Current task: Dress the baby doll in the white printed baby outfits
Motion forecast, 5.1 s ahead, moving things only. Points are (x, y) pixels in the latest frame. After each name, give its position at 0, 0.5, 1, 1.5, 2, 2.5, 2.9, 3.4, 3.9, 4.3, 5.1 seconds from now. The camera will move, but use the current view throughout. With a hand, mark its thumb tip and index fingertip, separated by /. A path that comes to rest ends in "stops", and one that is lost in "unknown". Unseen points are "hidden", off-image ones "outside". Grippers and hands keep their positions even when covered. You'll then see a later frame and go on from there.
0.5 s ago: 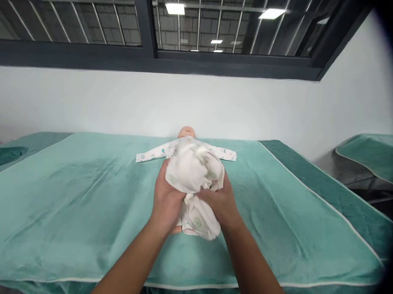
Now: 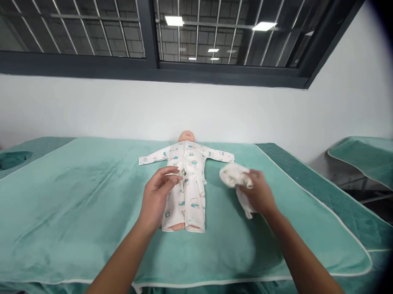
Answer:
left hand: (177, 177)/(178, 170) (174, 152)/(177, 149) (181, 144)/(188, 141) (182, 143)/(187, 141) (182, 142)/(186, 141) (181, 143)/(188, 141) (182, 142)/(187, 140) (182, 142)/(187, 141) (182, 145)/(187, 145) (179, 152)/(184, 149) (179, 152)/(185, 148)
right hand: (241, 183)/(241, 171) (213, 159)/(211, 150) (193, 144)/(190, 141) (192, 144)/(187, 142) (192, 144)/(187, 140) (191, 143)/(186, 140) (191, 142)/(187, 141) (192, 142)/(189, 141) (189, 140)/(186, 142) (189, 155)/(185, 150) (188, 154)/(184, 151)

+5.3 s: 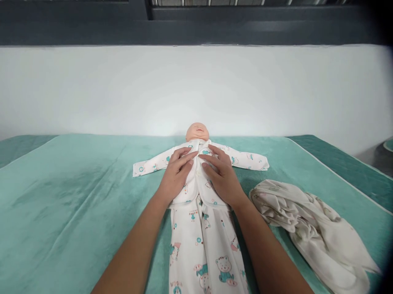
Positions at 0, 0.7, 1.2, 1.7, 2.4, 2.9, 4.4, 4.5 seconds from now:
left hand: (191, 161)/(199, 153) (192, 161)/(199, 155) (192, 161)/(198, 153) (194, 170)/(200, 172) (196, 175)/(198, 173) (197, 174)/(200, 173) (197, 170)/(200, 172) (198, 170)/(200, 172)
right hand: (205, 165)/(199, 157) (205, 166)/(198, 155) (208, 165)/(203, 152) (213, 170)/(203, 175) (209, 171)/(199, 175) (205, 173)/(194, 173) (207, 167)/(198, 168) (207, 168)/(197, 168)

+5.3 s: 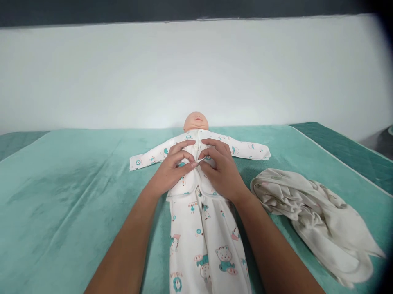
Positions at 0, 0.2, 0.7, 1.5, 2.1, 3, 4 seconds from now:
white printed baby shirt: (198, 165) (198, 166) (204, 165) (229, 165) (232, 167) (228, 161) (230, 163)
left hand: (197, 163)/(194, 167) (198, 163)/(195, 167) (189, 158)/(180, 165) (154, 168)/(158, 163) (173, 150)/(177, 140) (164, 146)/(169, 135) (173, 144)/(180, 137)
right hand: (206, 162)/(200, 161) (205, 163)/(201, 162) (206, 155)/(210, 161) (238, 163)/(227, 154) (217, 152)/(209, 139) (232, 140)/(222, 132) (219, 140)/(215, 136)

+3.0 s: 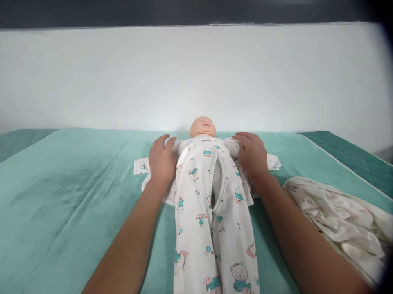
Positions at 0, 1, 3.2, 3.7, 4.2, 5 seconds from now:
baby doll: (205, 157) (205, 157) (222, 161) (211, 165) (219, 163) (209, 155)
white printed baby shirt: (238, 170) (242, 172) (175, 185) (171, 182) (258, 166) (259, 171)
left hand: (171, 151)/(177, 139) (181, 150)/(188, 142) (163, 164)/(158, 144) (161, 162)/(162, 152) (204, 153)/(211, 149) (232, 161)/(236, 155)
right hand: (243, 147)/(231, 138) (229, 147)/(224, 142) (199, 144)/(197, 138) (199, 136)/(192, 138) (252, 158)/(243, 145) (253, 153)/(248, 152)

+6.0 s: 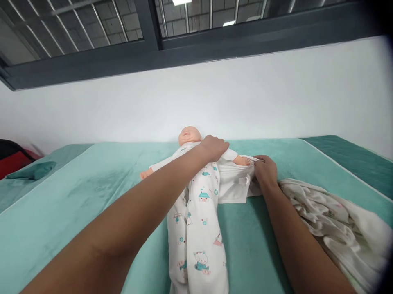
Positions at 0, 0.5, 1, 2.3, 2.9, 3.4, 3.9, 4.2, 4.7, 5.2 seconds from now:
white printed baby pants: (195, 227) (195, 227) (195, 227) (203, 228) (203, 232) (203, 233) (204, 232) (204, 237) (204, 246) (207, 256)
left hand: (217, 156)/(224, 151) (226, 157)/(231, 148) (180, 166)/(181, 157) (187, 171)/(183, 178) (187, 196)/(183, 184) (188, 192)/(178, 191) (184, 190)/(181, 188) (186, 216)/(179, 212) (193, 273)/(191, 226) outside/(193, 237)
right hand: (255, 165)/(252, 159) (260, 164)/(260, 153) (219, 166)/(214, 158) (214, 167)/(228, 175) (223, 167)/(235, 180) (221, 200)/(223, 195) (225, 197)/(230, 196) (218, 220)/(230, 218) (219, 267)/(222, 232) outside/(228, 263)

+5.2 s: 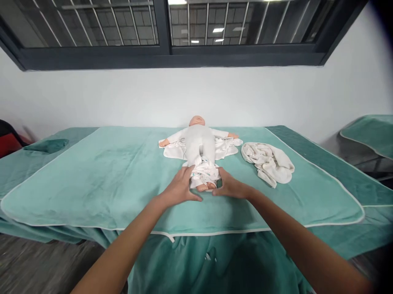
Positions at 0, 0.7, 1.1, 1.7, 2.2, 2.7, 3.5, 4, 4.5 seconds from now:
baby doll: (199, 138) (199, 138) (199, 138) (199, 138) (199, 138) (199, 138) (200, 138) (191, 135) (150, 136)
white printed baby pants: (203, 174) (201, 210) (201, 218) (206, 192) (181, 174) (171, 173) (172, 176) stops
left hand: (202, 200)/(196, 165) (174, 237)/(180, 226) (169, 278)/(178, 250) (166, 161)/(173, 162) (176, 116)/(192, 119) (174, 153)/(173, 151) (197, 143)/(192, 148) (187, 136)/(189, 138) (141, 139)/(146, 144)
right hand: (211, 191)/(214, 176) (226, 231)/(226, 213) (228, 235)/(232, 204) (287, 168)/(253, 152) (190, 88)/(187, 103) (188, 125)/(190, 127) (208, 126)/(211, 125) (191, 122)/(195, 126) (149, 124)/(154, 124)

